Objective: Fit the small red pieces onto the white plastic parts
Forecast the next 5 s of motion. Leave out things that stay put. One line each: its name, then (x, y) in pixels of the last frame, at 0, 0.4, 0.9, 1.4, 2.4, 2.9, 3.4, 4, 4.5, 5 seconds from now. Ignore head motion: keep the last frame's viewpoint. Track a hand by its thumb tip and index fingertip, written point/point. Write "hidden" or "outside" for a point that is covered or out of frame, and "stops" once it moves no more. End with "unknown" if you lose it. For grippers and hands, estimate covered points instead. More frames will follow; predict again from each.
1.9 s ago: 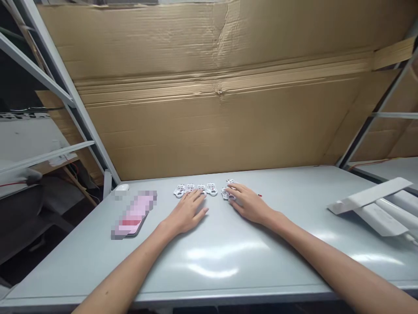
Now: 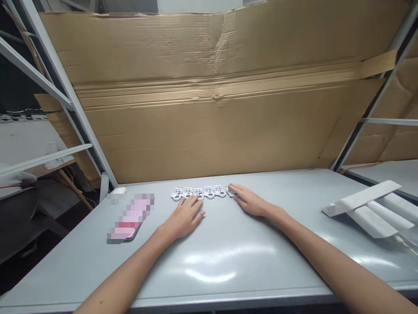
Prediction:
white plastic ring part: (231, 191) (224, 197) (217, 212) stops
small red and black piece: (256, 198) (256, 198) (256, 198) (254, 197) (226, 194) (273, 278) (273, 278) (267, 273) (229, 185) (223, 191)
left hand: (203, 213)/(205, 203) (203, 212)/(205, 202) (204, 211)/(208, 202) (207, 213)/(212, 206) (207, 216)/(216, 207) (209, 219)/(215, 208) stops
right hand: (234, 197)/(226, 187) (225, 206)/(219, 190) (252, 191)/(248, 192) (260, 199)/(255, 201) (227, 195)/(222, 195) (225, 196)/(223, 199) (229, 214)/(232, 218) (272, 285)/(268, 277) (228, 188)/(227, 191) (222, 192)/(220, 196)

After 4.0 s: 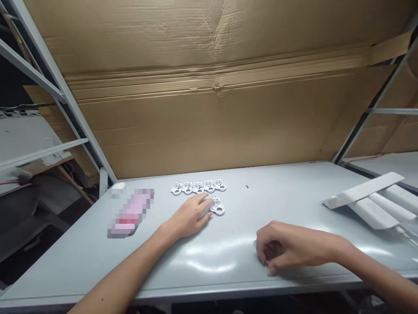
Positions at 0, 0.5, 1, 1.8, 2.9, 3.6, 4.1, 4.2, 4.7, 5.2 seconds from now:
white plastic ring part: (217, 206) (217, 206) (217, 206) (217, 206) (217, 206) (216, 206) (223, 194) (232, 182) (231, 183) (228, 181)
small red and black piece: (266, 264) (229, 179) (223, 185) (221, 187) (216, 201) hidden hidden hidden hidden hidden
left hand: (209, 214)/(214, 202) (209, 215)/(216, 203) (209, 215)/(215, 203) (210, 216)/(215, 201) (211, 217)/(218, 213) (210, 216)/(218, 212) (194, 200)/(192, 187) (192, 200)/(187, 187) stops
right hand: (271, 276)/(267, 268) (228, 181)/(227, 185) (222, 186)/(220, 190) (221, 186)/(220, 190) (220, 204)/(217, 208) (221, 211)/(216, 211) (222, 200)/(218, 185) (229, 189)/(227, 177) (230, 190)/(225, 182) (222, 201)/(219, 188)

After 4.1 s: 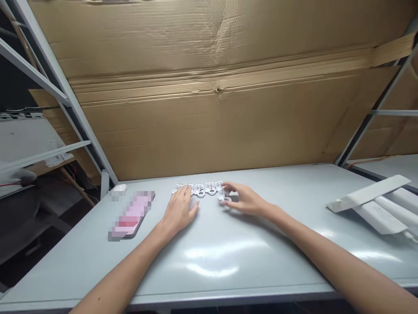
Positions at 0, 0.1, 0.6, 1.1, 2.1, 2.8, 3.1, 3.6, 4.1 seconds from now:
white plastic ring part: (225, 196) (233, 184) stops
left hand: (196, 202)/(194, 190) (194, 203)/(189, 189) (193, 202)/(187, 192) (194, 201)/(190, 191) (199, 205)/(194, 196) (206, 212)/(201, 196) unknown
right hand: (224, 203)/(219, 187) (230, 191)/(228, 179) (232, 192)/(227, 185) (223, 203)/(221, 190) (220, 207)/(215, 190) (216, 216)/(211, 199) (220, 211)/(216, 195) (215, 211)/(216, 193) (217, 210)/(216, 191)

